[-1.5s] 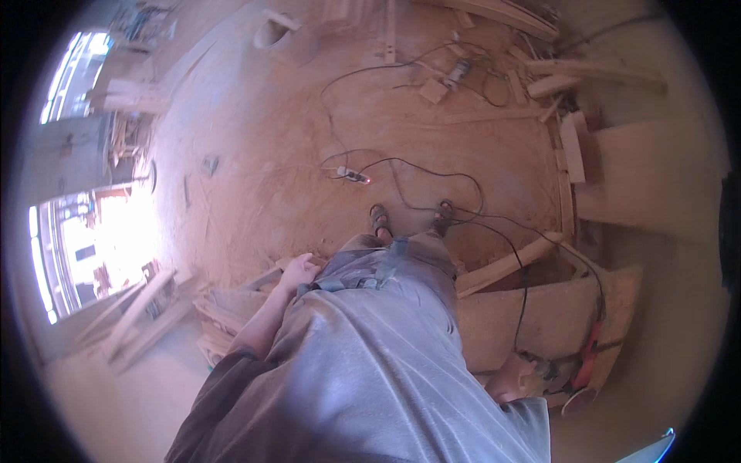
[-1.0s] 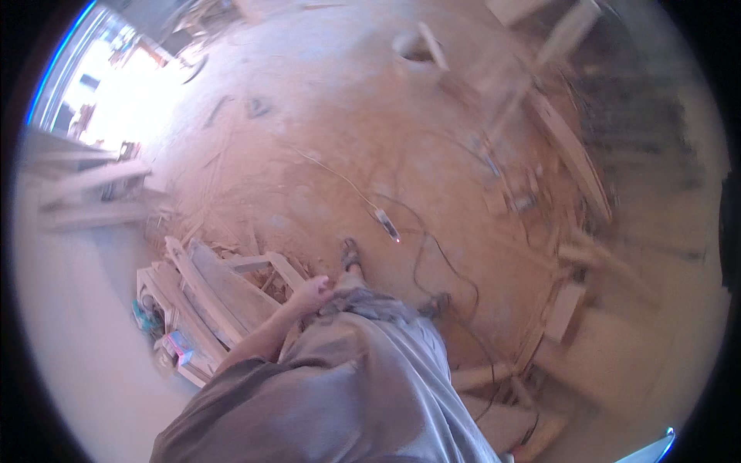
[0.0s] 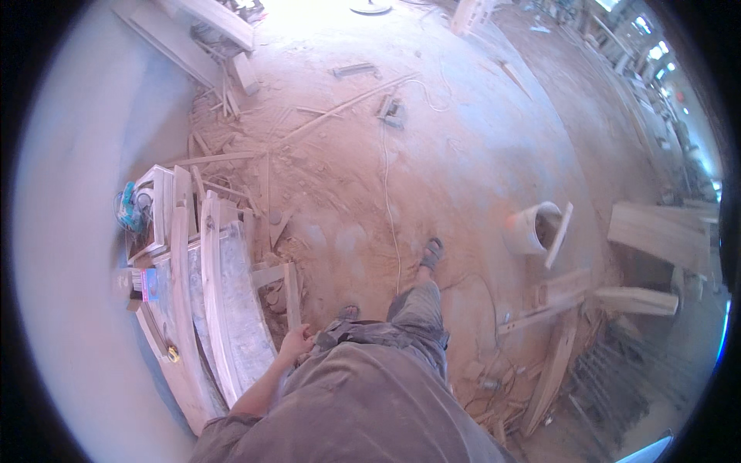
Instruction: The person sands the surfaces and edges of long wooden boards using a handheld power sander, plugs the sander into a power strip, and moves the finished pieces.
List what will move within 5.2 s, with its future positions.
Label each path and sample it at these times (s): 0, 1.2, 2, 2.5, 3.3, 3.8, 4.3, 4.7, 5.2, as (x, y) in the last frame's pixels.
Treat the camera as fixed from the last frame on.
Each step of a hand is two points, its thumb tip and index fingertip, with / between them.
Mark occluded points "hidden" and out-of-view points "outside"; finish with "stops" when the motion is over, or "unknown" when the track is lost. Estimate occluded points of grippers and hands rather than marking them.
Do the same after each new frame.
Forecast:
dusty handheld power tool: (393, 111) (393, 111) (393, 111) (392, 112) (458, 70) (463, 58) (412, 33) (307, 28) (247, 44)
left hand: (312, 336)/(308, 326) (372, 141)/(364, 142) (450, 116)/(439, 123) (455, 128)/(442, 135) (425, 110)/(426, 118) (395, 99)/(392, 106) (304, 57)/(303, 60) (272, 31)/(269, 38) outside/(329, 6)
right hand: (427, 384)/(433, 378) (515, 159)/(514, 159) (417, 111)/(415, 113) (404, 118)/(397, 117) (454, 64)/(456, 68) (465, 55)/(463, 55) (405, 29)/(410, 32) (302, 18)/(302, 21) (237, 34)/(239, 36)

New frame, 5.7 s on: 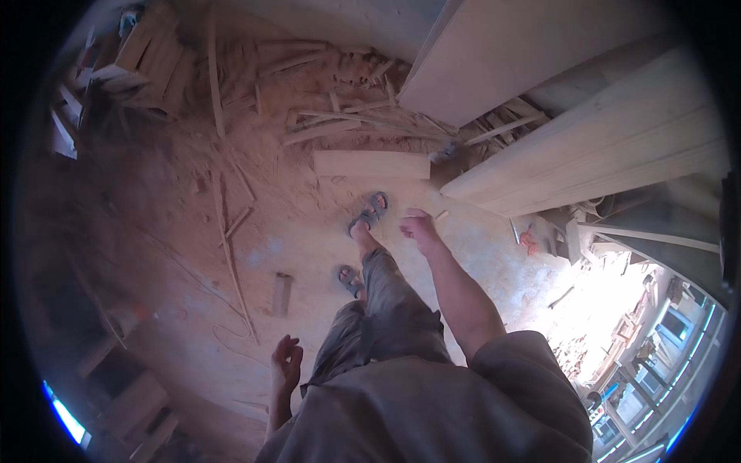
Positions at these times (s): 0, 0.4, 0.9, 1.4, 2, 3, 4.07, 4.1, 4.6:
silver wrench: hidden hidden hidden (434, 122) (422, 112) (417, 139) (297, 152) (290, 144) (127, 52)
left hand: (297, 348)/(288, 335) (308, 378)/(299, 371) (400, 285)/(389, 276) (392, 242)/(380, 231) (389, 242)/(376, 230) (404, 296)/(399, 295) (320, 334)/(319, 334) (317, 332)/(315, 331) (182, 237)/(183, 238)
right hand: (405, 220)/(403, 213) (442, 251)/(442, 247) (434, 154)/(434, 154) (439, 130)/(443, 130) (431, 121)/(428, 120) (427, 148)/(418, 147) (310, 155)/(309, 160) (301, 147)/(300, 152) (134, 53)/(134, 57)

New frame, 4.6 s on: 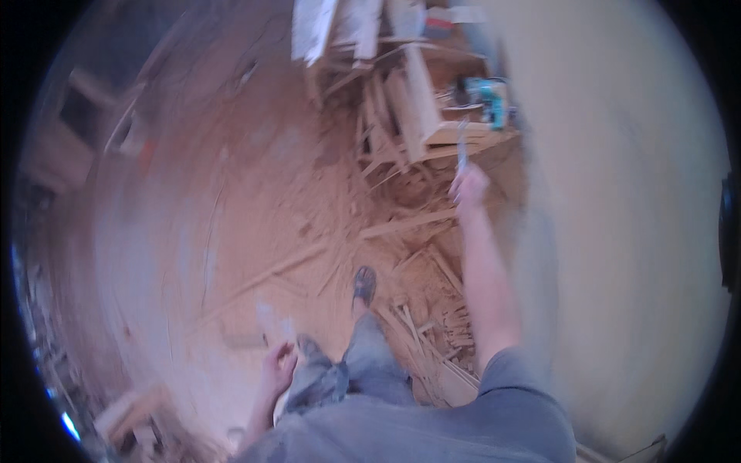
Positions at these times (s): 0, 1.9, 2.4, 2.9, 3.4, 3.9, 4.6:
right hand: (459, 171)/(456, 177) (252, 214)/(253, 212) (168, 185)/(173, 182) (125, 176)/(129, 176) (96, 156)/(98, 156) (71, 183)/(73, 184) (72, 239)/(73, 237)

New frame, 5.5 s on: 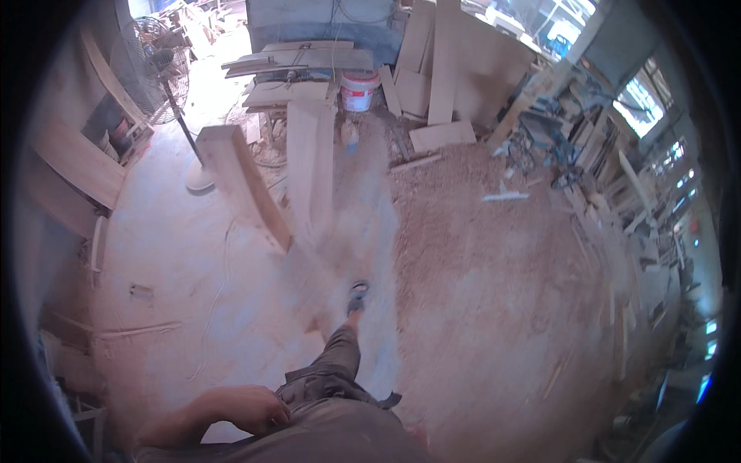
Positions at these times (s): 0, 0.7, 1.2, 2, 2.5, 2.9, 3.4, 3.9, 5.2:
short straw broom: hidden (394, 135) (394, 135) (395, 126) (427, 103) (401, 144) (348, 232) (262, 278) (171, 204)
left hand: (270, 433)/(281, 429) (353, 143)/(370, 137) (406, 106)/(402, 105) (393, 143)/(384, 144) (414, 167)/(406, 173) (436, 222)/(434, 229) (428, 304)/(424, 314) (408, 337)/(410, 346) (208, 317)/(215, 327)
right hand: (406, 424)/(408, 425) (464, 261)/(464, 257) (446, 166)/(445, 168) (409, 156)/(413, 153) (405, 155)/(404, 156) (406, 178)/(402, 179) (398, 195)/(391, 195) (299, 263)/(288, 264) (179, 211)/(182, 210)

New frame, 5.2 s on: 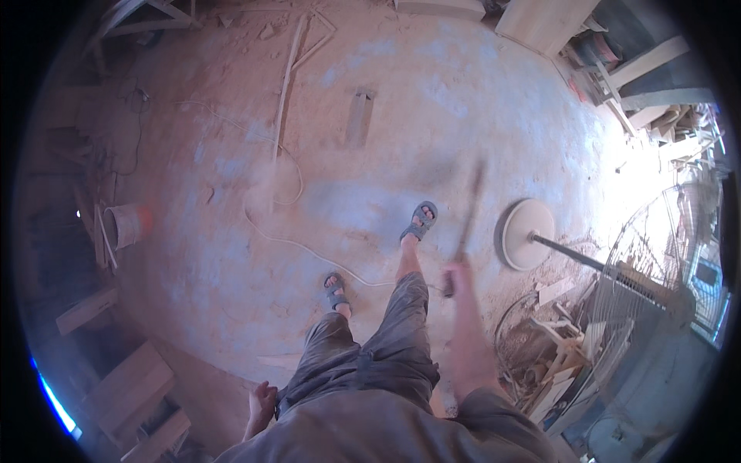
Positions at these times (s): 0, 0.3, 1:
short straw broom: (468, 222) (438, 181) (513, 161)
small dusty rectangular block: (360, 118) (360, 118) (358, 98)
left hand: (273, 391)/(268, 383) (297, 397)/(297, 392) (329, 259)/(320, 254)
right hand: (444, 267)/(446, 266) (399, 236)/(402, 240) (479, 188)/(481, 191)

